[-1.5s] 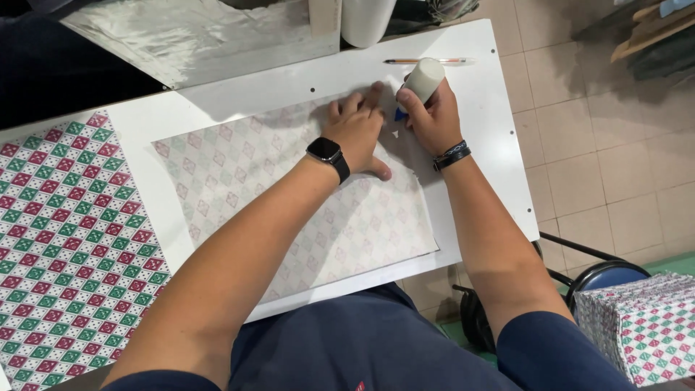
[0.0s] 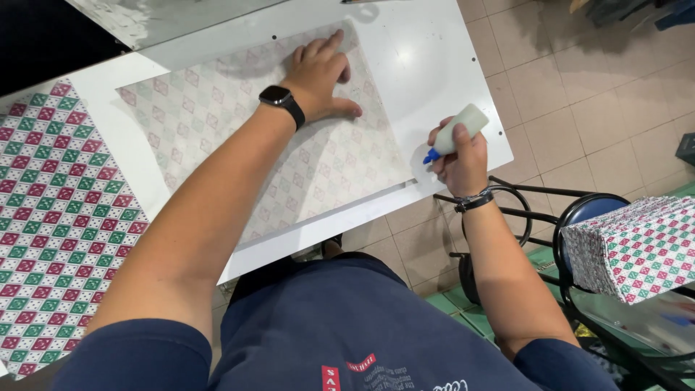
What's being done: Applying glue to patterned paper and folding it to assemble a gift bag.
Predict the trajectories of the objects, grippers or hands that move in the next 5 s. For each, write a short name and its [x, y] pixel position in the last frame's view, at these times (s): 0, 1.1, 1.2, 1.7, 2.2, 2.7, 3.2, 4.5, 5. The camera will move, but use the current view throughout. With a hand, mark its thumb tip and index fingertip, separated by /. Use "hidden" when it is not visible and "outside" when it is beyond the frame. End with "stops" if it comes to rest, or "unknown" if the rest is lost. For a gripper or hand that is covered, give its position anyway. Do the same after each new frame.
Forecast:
white glue bottle with blue nozzle: [457, 130] [221, 240] [215, 244] [264, 225] [346, 192] [421, 164] [465, 117] [448, 109] [448, 109]
red and green diamond-patterned paper sheet: [271, 141] [271, 141] [271, 141] [271, 141] [271, 141] [271, 141] [249, 152] [288, 150] [281, 136]
left hand: [358, 116]/[340, 86] [206, 241]/[207, 174] [205, 239]/[207, 174] [204, 243]/[206, 175] [206, 242]/[208, 173] [209, 243]/[208, 174] [251, 274]/[217, 216] [272, 175]/[270, 171] [258, 156]/[252, 149]
right hand: [460, 124]/[444, 126] [194, 252]/[209, 227] [187, 258]/[205, 231] [235, 235]/[256, 216] [318, 197]/[338, 184] [398, 158]/[416, 152] [451, 110]/[463, 118] [344, 245]/[351, 237] [272, 219]/[289, 177]

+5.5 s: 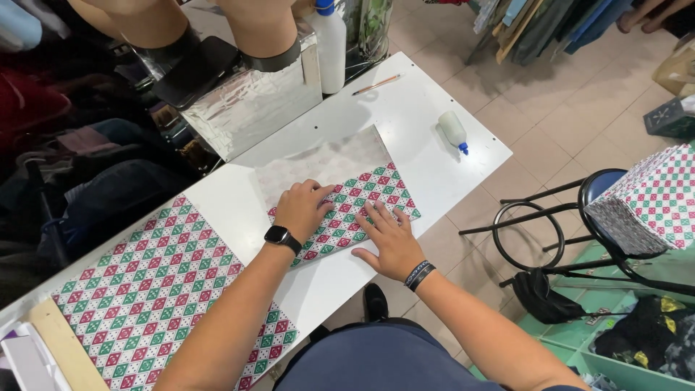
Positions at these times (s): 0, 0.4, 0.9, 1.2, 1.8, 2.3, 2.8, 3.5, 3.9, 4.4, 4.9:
left hand: [331, 204]/[332, 188] [332, 204]/[331, 187] [365, 238]/[360, 201] [350, 245]/[350, 207] [320, 254]/[323, 226] [400, 209]/[402, 186] [392, 254]/[406, 238] [365, 256]/[368, 255] [359, 250]/[364, 246] [358, 253]/[374, 244] [362, 252]/[373, 246]
right hand: [352, 252]/[356, 217] [351, 253]/[356, 217] [353, 271]/[355, 223] [388, 262]/[396, 216] [387, 257]/[403, 214] [373, 271]/[396, 223] [436, 207]/[434, 204] [409, 216]/[410, 215] [385, 246]/[387, 242] [386, 248]/[385, 242] [399, 259]/[386, 232]

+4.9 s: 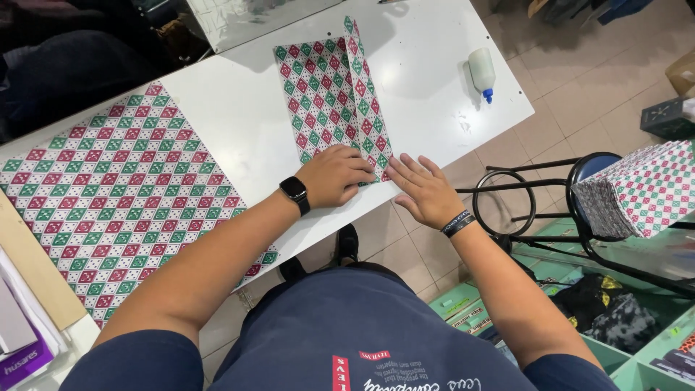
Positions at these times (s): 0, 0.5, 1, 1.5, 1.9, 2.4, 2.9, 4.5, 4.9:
red and green diamond-patterned paper sheet: [331, 106] [327, 114] [326, 119] [313, 130] [312, 129] [339, 139] [370, 167] [637, 184] [660, 184]
red and green diamond-patterned paper sheet: [132, 201] [132, 201] [132, 201] [132, 201] [132, 201] [132, 201] [145, 217] hidden [241, 143]
left hand: [358, 184]/[370, 181] [361, 187]/[372, 182] [348, 176]/[353, 183] [319, 175]/[294, 143] [315, 183]/[263, 164] [283, 258]/[272, 231] [247, 268]/[242, 255] unknown
right hand: [394, 199]/[387, 168] [385, 124]/[368, 109] [365, 76]/[352, 35] [350, 191]/[337, 138] [388, 139]/[396, 98] [386, 183]/[397, 206] [406, 215]/[407, 216] [633, 220]/[640, 226] [656, 203]/[666, 210]

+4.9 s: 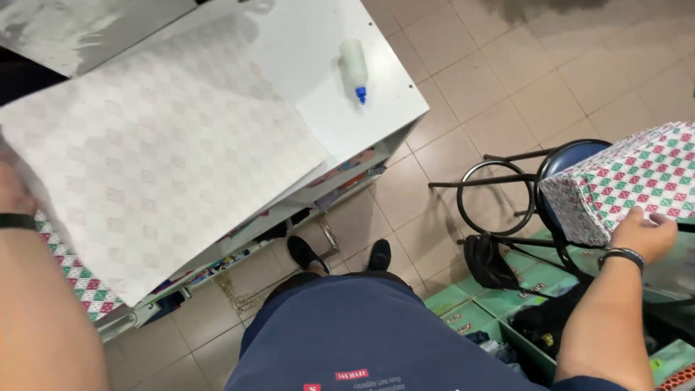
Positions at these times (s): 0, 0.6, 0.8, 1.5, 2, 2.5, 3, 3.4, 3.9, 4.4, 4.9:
white glue bottle with blue nozzle: [354, 67] [345, 75] [354, 72] outside outside [269, 21] [305, 69] [341, 97] [260, 138] [156, 220] [157, 231]
red and green diamond-patterned paper sheet: [646, 179] [623, 189] stops
red and green diamond-patterned paper sheet: [163, 157] [187, 143] [191, 151] [192, 138] stops
left hand: [15, 126]/[14, 131] [174, 140]/[152, 111] [218, 160]/[215, 134] [273, 90]/[249, 46] [273, 91]/[245, 49] [272, 90]/[244, 58] [268, 90]/[241, 59] [264, 84]/[242, 55] [158, 221]/[144, 172] [160, 238]/[144, 177] [158, 242]/[142, 177]
right hand: [638, 204]/[651, 213] [338, 55]/[371, 53] [339, 59]/[369, 55] outside outside [254, 32]/[268, 28] [291, 79]/[300, 74] [327, 95]/[334, 99] [246, 138]/[257, 129] [140, 235]/[151, 214] [142, 247]/[150, 224]

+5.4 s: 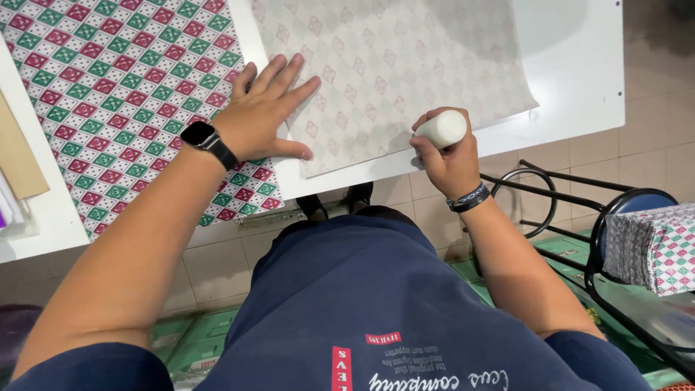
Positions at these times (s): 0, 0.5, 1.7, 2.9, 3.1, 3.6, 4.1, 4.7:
white glue bottle with blue nozzle: [441, 130] [535, 98] [578, 33] [587, 30] stops
red and green diamond-patterned paper sheet: [391, 65] [391, 65] [405, 38] [398, 22] [401, 19] [397, 21] [396, 19] [392, 27]
left hand: [309, 159]/[317, 81] [307, 158]/[315, 82] [399, 125]/[389, 121] [389, 60]/[384, 31] [395, 62]/[400, 19] [420, 95]/[423, 43] [420, 112]/[418, 43] [344, 120]/[351, 69]
right hand: [412, 136]/[433, 120] [517, 97]/[536, 85] [573, 33]/[604, 15] [411, 136]/[414, 84] [411, 136]/[412, 85] [412, 135]/[410, 89] [409, 161]/[411, 100] [440, 149]/[464, 93]

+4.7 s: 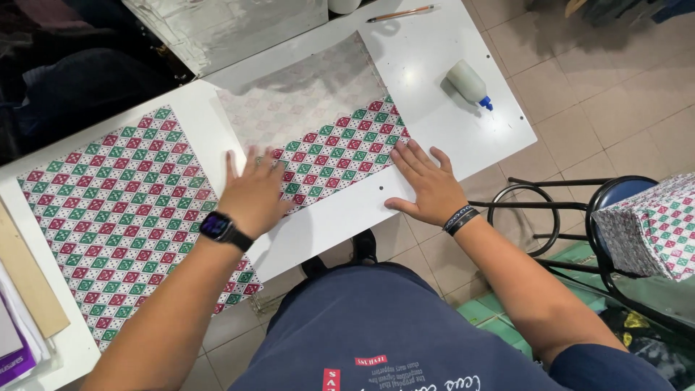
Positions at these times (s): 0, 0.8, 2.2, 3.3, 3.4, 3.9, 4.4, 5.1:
red and green diamond-patterned paper sheet: [315, 125] [318, 125] [301, 128] [303, 131] stops
left hand: [297, 203]/[293, 163] [411, 161]/[404, 127] [344, 209]/[343, 201] [340, 209]/[352, 198] [340, 209]/[352, 199] [354, 201]/[363, 193] [349, 204]/[369, 188] [311, 206]/[302, 188]
right hand: [384, 204]/[392, 154] [413, 175]/[410, 156] [379, 191]/[382, 190] [388, 190]/[382, 187] [388, 191]/[382, 187] [401, 202]/[381, 183] [350, 110]/[336, 104] [340, 213]/[309, 192]

